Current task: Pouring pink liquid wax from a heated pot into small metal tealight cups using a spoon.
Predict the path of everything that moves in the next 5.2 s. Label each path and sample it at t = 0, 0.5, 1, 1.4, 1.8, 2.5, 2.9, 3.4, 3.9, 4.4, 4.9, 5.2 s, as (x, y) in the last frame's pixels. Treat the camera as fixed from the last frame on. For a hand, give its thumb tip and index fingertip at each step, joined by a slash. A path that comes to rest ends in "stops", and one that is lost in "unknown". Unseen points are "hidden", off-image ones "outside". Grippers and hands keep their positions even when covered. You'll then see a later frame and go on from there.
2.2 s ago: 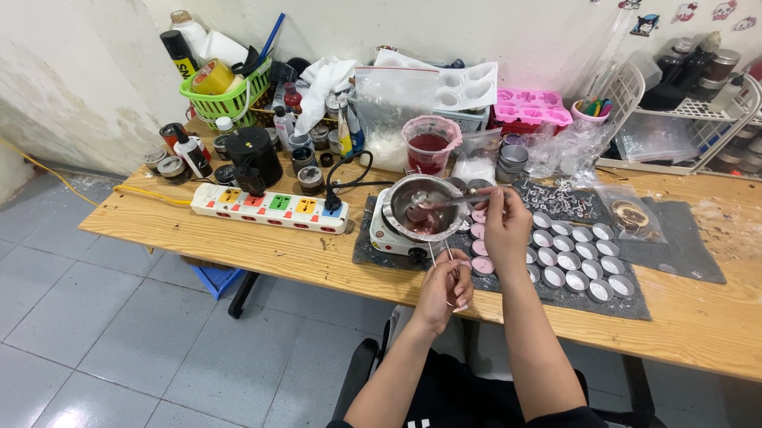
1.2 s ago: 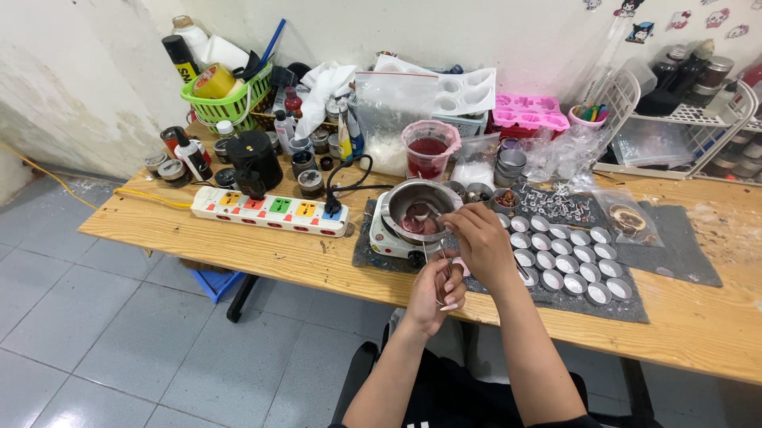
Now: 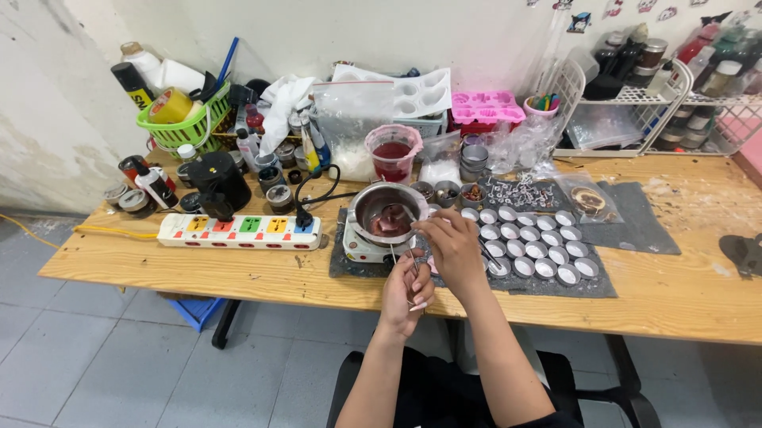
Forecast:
left hand: (409, 259)/(423, 254) (410, 260)/(425, 255) (409, 260)/(422, 256) (411, 262)/(425, 256) (413, 263)/(426, 258) (416, 265)/(430, 260) (418, 265)/(429, 261) (416, 264)/(429, 260) (413, 265)/(427, 261) (412, 265)/(427, 259) (416, 261)/(432, 265) (418, 261)/(437, 266)
right hand: (425, 235)/(416, 223) (422, 239)/(414, 226) (423, 238)/(415, 228) (423, 235)/(415, 227) (423, 231)/(417, 224) (419, 232)/(413, 222) (425, 227)/(418, 218) (410, 230)/(403, 221) (414, 230)/(408, 221) (407, 228)/(403, 220) (414, 228)/(410, 220) (414, 226)/(410, 219)

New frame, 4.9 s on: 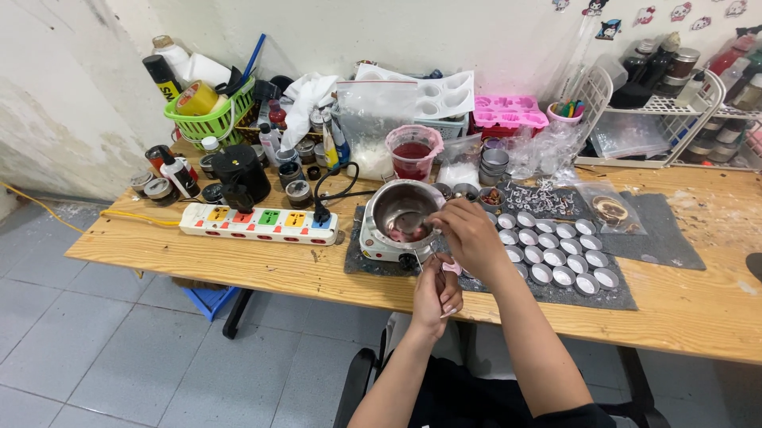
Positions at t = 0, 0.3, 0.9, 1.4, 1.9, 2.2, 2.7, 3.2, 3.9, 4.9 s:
metal spoon: (419, 224) (422, 216) (427, 218) (422, 215) (426, 214) (427, 209) (430, 221) (430, 222) (440, 217) (404, 216)
right hand: (436, 225)/(432, 218) (436, 223)/(432, 217) (443, 226)/(439, 219) (435, 230)/(433, 221) (437, 209)/(434, 206) (444, 216)/(440, 213) (452, 236)/(448, 233) (449, 240)/(443, 231) (467, 233)/(464, 229) (417, 224)/(412, 216)

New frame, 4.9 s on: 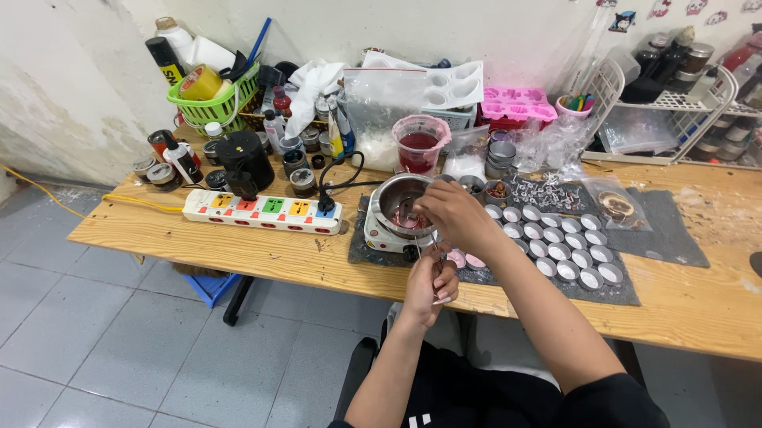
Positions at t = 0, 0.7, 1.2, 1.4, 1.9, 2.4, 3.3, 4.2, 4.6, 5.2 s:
metal spoon: (411, 207) (437, 216) (443, 208) (445, 203) (422, 216) (432, 199) (450, 202) (450, 210) stops
metal tweezers: hidden hidden hidden hidden hidden hidden hidden (508, 246) (503, 238) (503, 183)
right hand: (423, 215)/(418, 207) (458, 240)/(454, 231) (467, 229)/(464, 224) (466, 216)/(463, 212) (437, 222)/(433, 215) (450, 199)/(445, 199) (475, 217)/(471, 213) (496, 223)/(503, 215) (502, 245)/(512, 243) (517, 198)/(519, 192)

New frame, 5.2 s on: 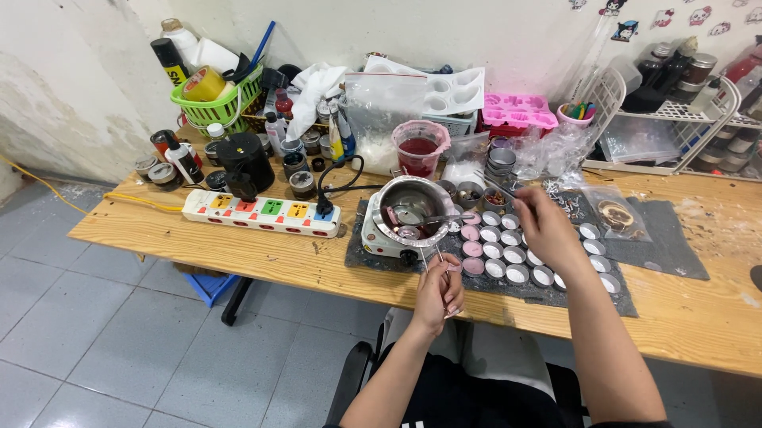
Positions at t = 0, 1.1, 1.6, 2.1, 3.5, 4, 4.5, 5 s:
steel melting pot with wire handle: (412, 210) (412, 209) (419, 205) (420, 205) (424, 203) (428, 203) stops
metal tweezers: (502, 190) (461, 206) (480, 219) (483, 232) (501, 240) (501, 250) (516, 237) (518, 246)
small metal tealight cup: (408, 216) (428, 220) (448, 208) (442, 218) (469, 244) stops
left hand: (443, 263)/(456, 266) (444, 256)/(453, 254) (445, 250)/(455, 248) (447, 251)/(456, 250) (444, 253)/(452, 249) (445, 254)/(455, 251) (451, 258)/(462, 256) (453, 258)/(463, 257)
right hand: (516, 205)/(518, 199) (466, 227)/(470, 224) (488, 229)/(492, 229) (484, 234)/(489, 235) (503, 240)/(509, 242) (503, 254)/(511, 254) (517, 240)/(522, 238) (517, 252)/(525, 253)

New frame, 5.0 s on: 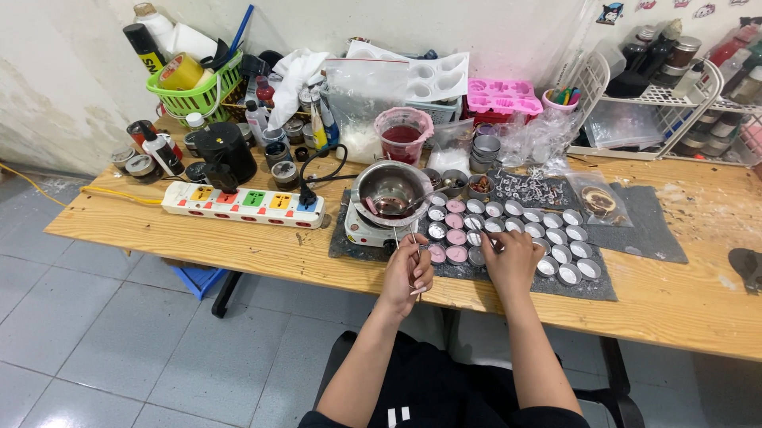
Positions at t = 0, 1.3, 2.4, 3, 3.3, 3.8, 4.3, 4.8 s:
metal spoon: (427, 195) (405, 209) (411, 208) (407, 194) (414, 196) (431, 184) (406, 203) (405, 187)
right hand: (482, 238)/(491, 239) (428, 202)/(422, 196) (432, 195)/(424, 200) (428, 198)/(424, 191) (440, 181)/(430, 185) (447, 190)/(441, 189) (430, 199)/(428, 196) (450, 179)/(440, 179)

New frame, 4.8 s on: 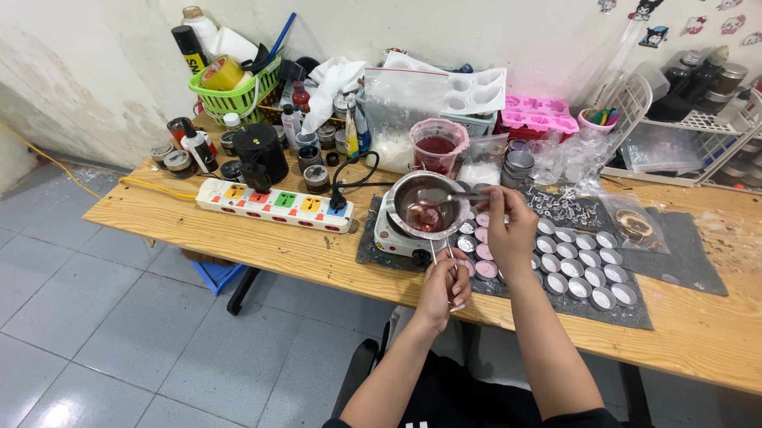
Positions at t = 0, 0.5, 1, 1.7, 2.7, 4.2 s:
metal spoon: (454, 196) (449, 206) (443, 209) (455, 208) (447, 205) (443, 202)
right hand: (494, 191)/(483, 191) (466, 213)/(463, 205) (457, 216)/(454, 208) (467, 180)/(468, 190) (461, 198)/(458, 196) (458, 201)/(456, 197)

